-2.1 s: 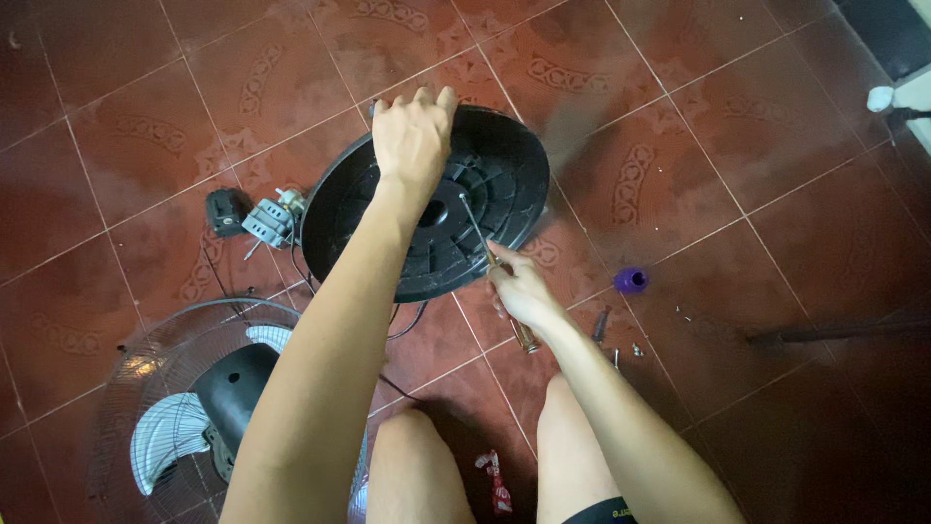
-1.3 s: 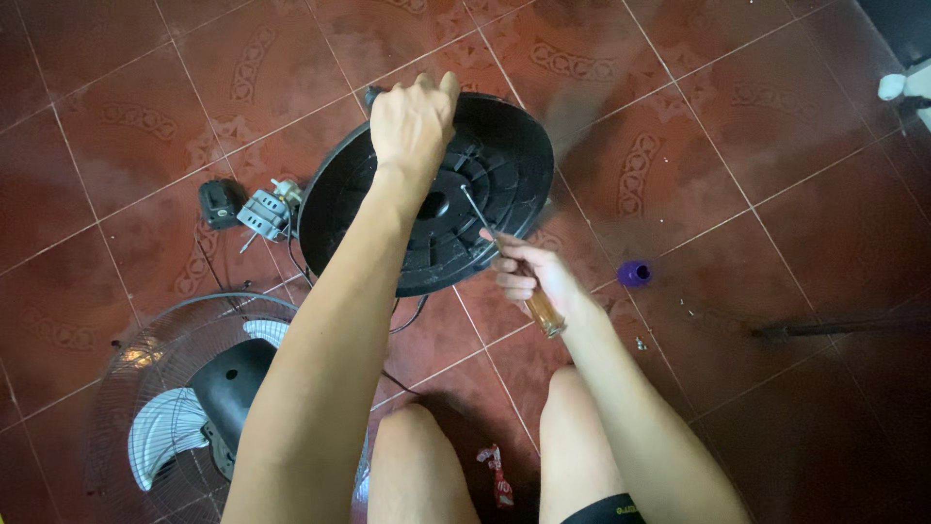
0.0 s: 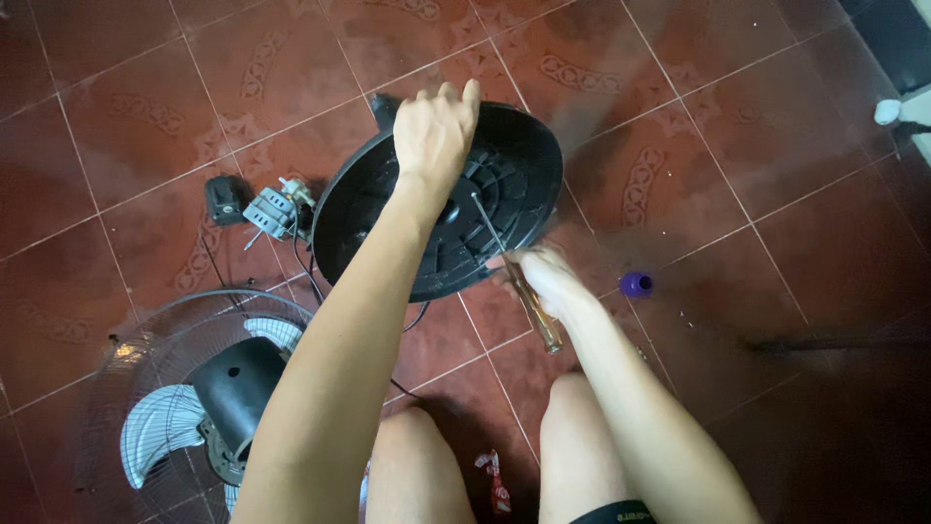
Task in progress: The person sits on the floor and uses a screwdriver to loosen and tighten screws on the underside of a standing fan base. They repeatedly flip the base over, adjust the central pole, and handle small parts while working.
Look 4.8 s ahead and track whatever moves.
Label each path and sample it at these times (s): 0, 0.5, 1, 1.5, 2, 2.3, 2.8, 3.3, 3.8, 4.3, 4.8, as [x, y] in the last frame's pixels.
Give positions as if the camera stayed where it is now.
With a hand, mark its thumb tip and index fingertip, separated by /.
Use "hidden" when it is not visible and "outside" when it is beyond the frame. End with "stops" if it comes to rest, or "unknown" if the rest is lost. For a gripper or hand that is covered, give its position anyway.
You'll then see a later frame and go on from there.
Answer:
black round fan base with pole: [444, 204] [442, 205] [418, 202] [413, 211] [415, 209] [413, 207] [409, 207] [410, 212] [423, 200] [435, 197] [434, 198]
amber-handled screwdriver: [516, 274] [509, 276] [509, 273] [504, 273] [512, 278] [516, 276] [512, 272] [523, 271] [500, 234] [493, 222] [533, 240]
left hand: [457, 112]/[460, 101] [460, 111]/[463, 99] [462, 151]/[472, 80] [468, 148]/[476, 83] [468, 148]/[477, 85] [467, 151]/[473, 84] [466, 145]/[470, 81] [477, 152]/[477, 89] [449, 192]/[458, 150] [450, 226]/[451, 185] [494, 238]/[502, 203]
right hand: [503, 257]/[493, 266] [496, 246]/[486, 253] [495, 242]/[485, 247] [489, 241]/[484, 241] [491, 237]/[486, 241] [494, 232]/[487, 238] [492, 234]/[492, 237] [497, 227]/[496, 228] [471, 200]/[474, 213] [475, 192]/[478, 198] [514, 203]/[518, 211]

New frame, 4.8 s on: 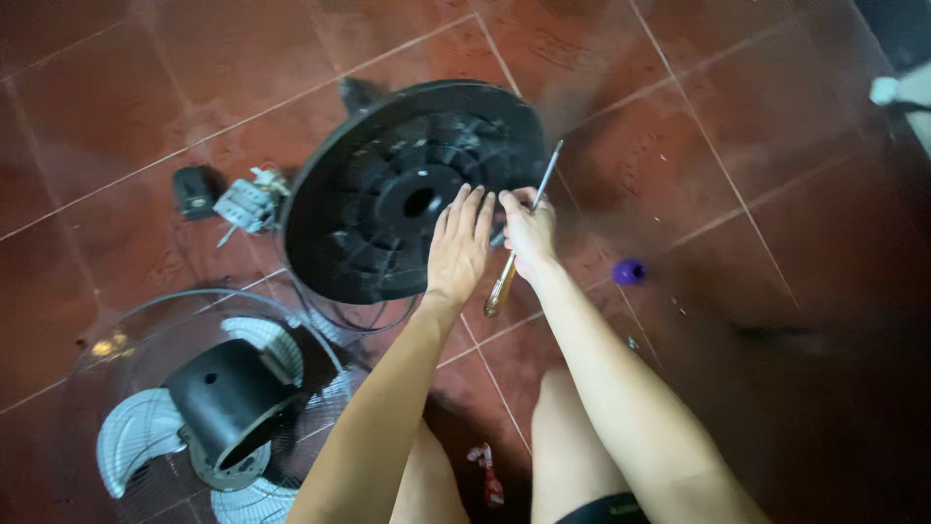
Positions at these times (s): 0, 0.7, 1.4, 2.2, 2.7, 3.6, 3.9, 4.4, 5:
black round fan base with pole: [419, 195] [419, 195] [419, 195] [406, 191] [411, 195] [442, 235] [441, 259] [446, 278] [445, 286]
amber-handled screwdriver: [522, 230] [666, 324] [664, 304] [470, 144] [542, 210] [557, 251] [524, 219] [502, 173] [487, 170]
left hand: [482, 229]/[489, 192] [611, 324]/[627, 296] [590, 279]/[593, 268] [306, 120]/[331, 124] [375, 174]/[378, 179] [437, 317]/[434, 311] [439, 333]/[439, 334] [424, 261]/[378, 203] [453, 229]/[417, 119]
right hand: [503, 192]/[506, 200] [644, 297]/[649, 300] [638, 269]/[639, 275] [431, 57]/[443, 92] [518, 138]/[516, 164] [537, 208]/[533, 226] [505, 176]/[498, 187] [487, 172]/[497, 123] [484, 183]/[489, 115]

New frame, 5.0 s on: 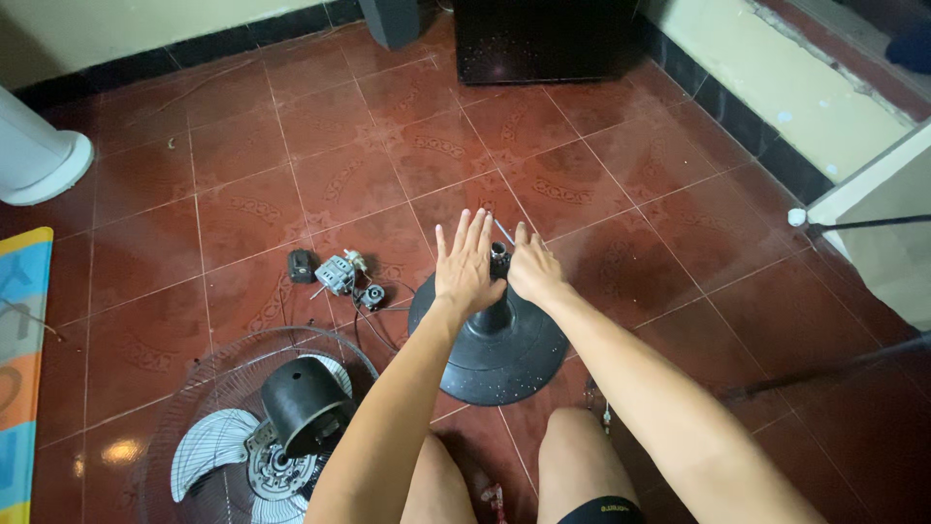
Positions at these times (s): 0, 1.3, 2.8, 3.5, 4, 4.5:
black round fan base with pole: [490, 332] [494, 328] [493, 326] [510, 306] [511, 268] [512, 263]
amber-handled screwdriver: [524, 255] [590, 373] [581, 390] [598, 348] [583, 291] [596, 328]
left hand: [501, 286]/[485, 214] [514, 348]/[494, 338] [518, 321]/[499, 309] [504, 279]/[461, 262] [512, 260]/[515, 246] [494, 216]/[497, 201]
right hand: [521, 262]/[526, 221] [574, 347]/[579, 359] [571, 354]/[570, 364] [580, 318]/[583, 324] [581, 244]/[582, 257] [599, 298]/[579, 295]

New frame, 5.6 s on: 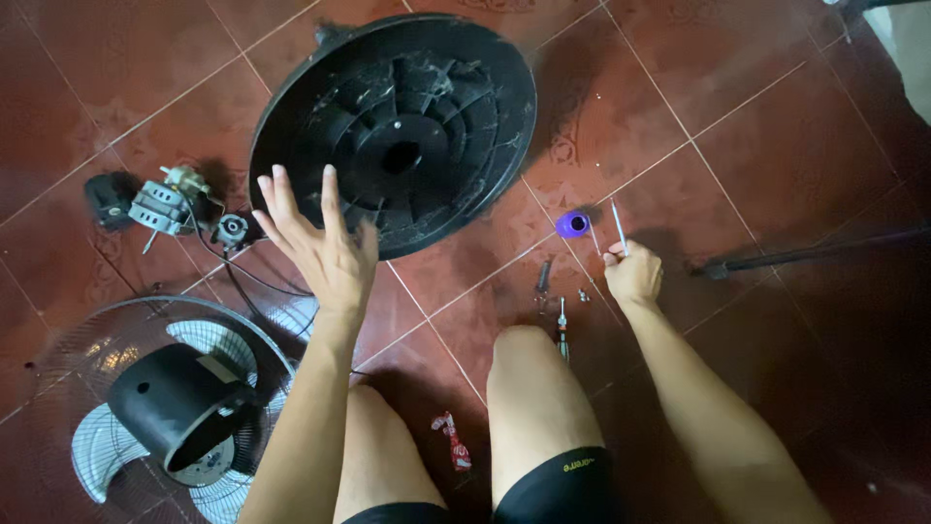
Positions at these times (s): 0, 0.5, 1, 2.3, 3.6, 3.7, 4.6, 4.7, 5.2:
black round fan base with pole: [396, 143] [396, 143] [396, 143] [396, 143] [404, 119] stops
amber-handled screwdriver: [627, 258] [629, 263] [628, 253] [452, 174] [407, 164] [406, 167] [390, 166] [390, 167] [410, 163]
small silver screw: hidden hidden [620, 244] [407, 170] [364, 155] stops
left hand: [359, 223]/[327, 165] [590, 298]/[591, 251] [596, 291]/[604, 252] [384, 222]/[370, 197] [315, 217]/[304, 198] [317, 217]/[308, 199] [318, 219]/[308, 204] stops
right hand: [605, 254]/[611, 250] [611, 258]/[620, 246] [611, 254]/[615, 251] [415, 177]/[425, 173] [379, 167]/[390, 165] [381, 168]/[392, 165] [379, 165]/[390, 172] [377, 167]/[388, 170] [393, 166]/[402, 176]

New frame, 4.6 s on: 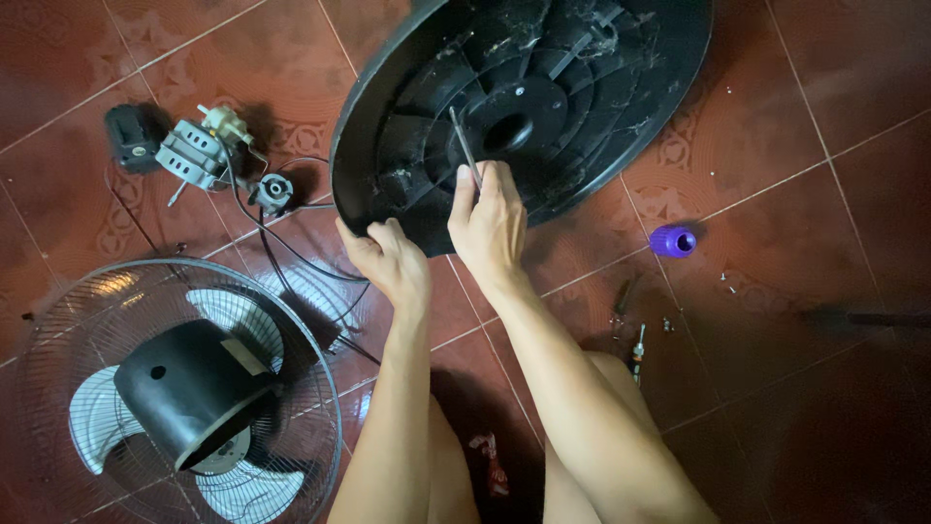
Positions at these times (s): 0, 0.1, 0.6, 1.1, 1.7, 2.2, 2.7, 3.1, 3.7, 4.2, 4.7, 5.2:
black round fan base with pole: [512, 119] [512, 119] [512, 116] [518, 127] [518, 127] [511, 111] [508, 111] [488, 116] [483, 111] [483, 107] [482, 106] [480, 89]
amber-handled screwdriver: [474, 169] [475, 170] [494, 165] [512, 213] [532, 277] [526, 276] [521, 268] [505, 270] [494, 270] [479, 279] [488, 260] [493, 251]
small silver screw: [465, 166] [462, 167] [463, 166] [463, 177] [463, 177] [463, 177] [463, 177] [436, 181] [425, 182] [421, 183] [432, 171] [430, 154]
left hand: [380, 219]/[371, 200] [380, 219]/[373, 202] [384, 220]/[374, 203] [488, 281]/[498, 271] [424, 168]/[370, 119] [370, 107]/[335, 34] [363, 110]/[328, 44] [331, 130]/[295, 78] [320, 140]/[282, 97] [318, 140]/[281, 100] [317, 144]/[283, 109] [312, 135]/[290, 120]
right hand: [462, 166]/[472, 175] [459, 169]/[471, 173] [476, 168]/[481, 179] [492, 232]/[483, 220] [559, 330]/[564, 296] [546, 323]/[553, 288] [544, 318]/[549, 284] [532, 326]/[540, 291] [521, 326]/[528, 291] [500, 347]/[513, 306] [519, 317]/[522, 298] [532, 289]/[518, 287]

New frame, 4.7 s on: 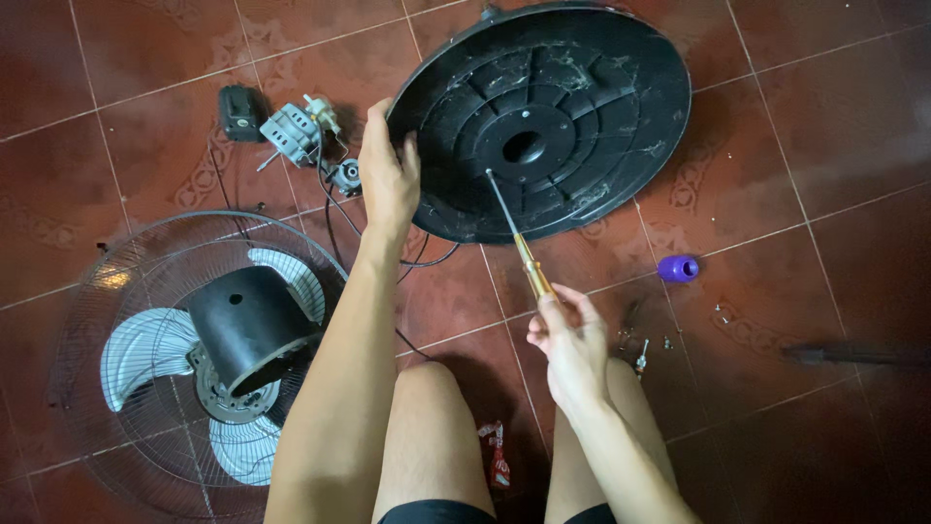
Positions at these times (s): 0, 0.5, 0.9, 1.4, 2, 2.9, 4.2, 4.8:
black round fan base with pole: [531, 131] [530, 119] [524, 114] [521, 112] [520, 113] [465, 101] [465, 101] [514, 93]
amber-handled screwdriver: [524, 249] [531, 238] [532, 234] [528, 232] [533, 235] [667, 263] [749, 283] [628, 84]
small silver screw: [489, 172] [490, 158] [487, 156] [488, 155] [489, 157] [501, 140] stops
left hand: [410, 133]/[396, 101] [408, 125]/[397, 111] [406, 123]/[396, 113] [403, 122]/[391, 107] [399, 124]/[388, 110] [600, 260]/[593, 232] [715, 291]/[729, 275] [550, 12]/outside
right hand: [546, 297]/[547, 285] [561, 271]/[547, 272] [569, 259]/[555, 265] [550, 261]/[546, 256] [554, 250]/[542, 241] [653, 293]/[653, 300] [711, 290]/[719, 289] [590, 114]/[594, 114]

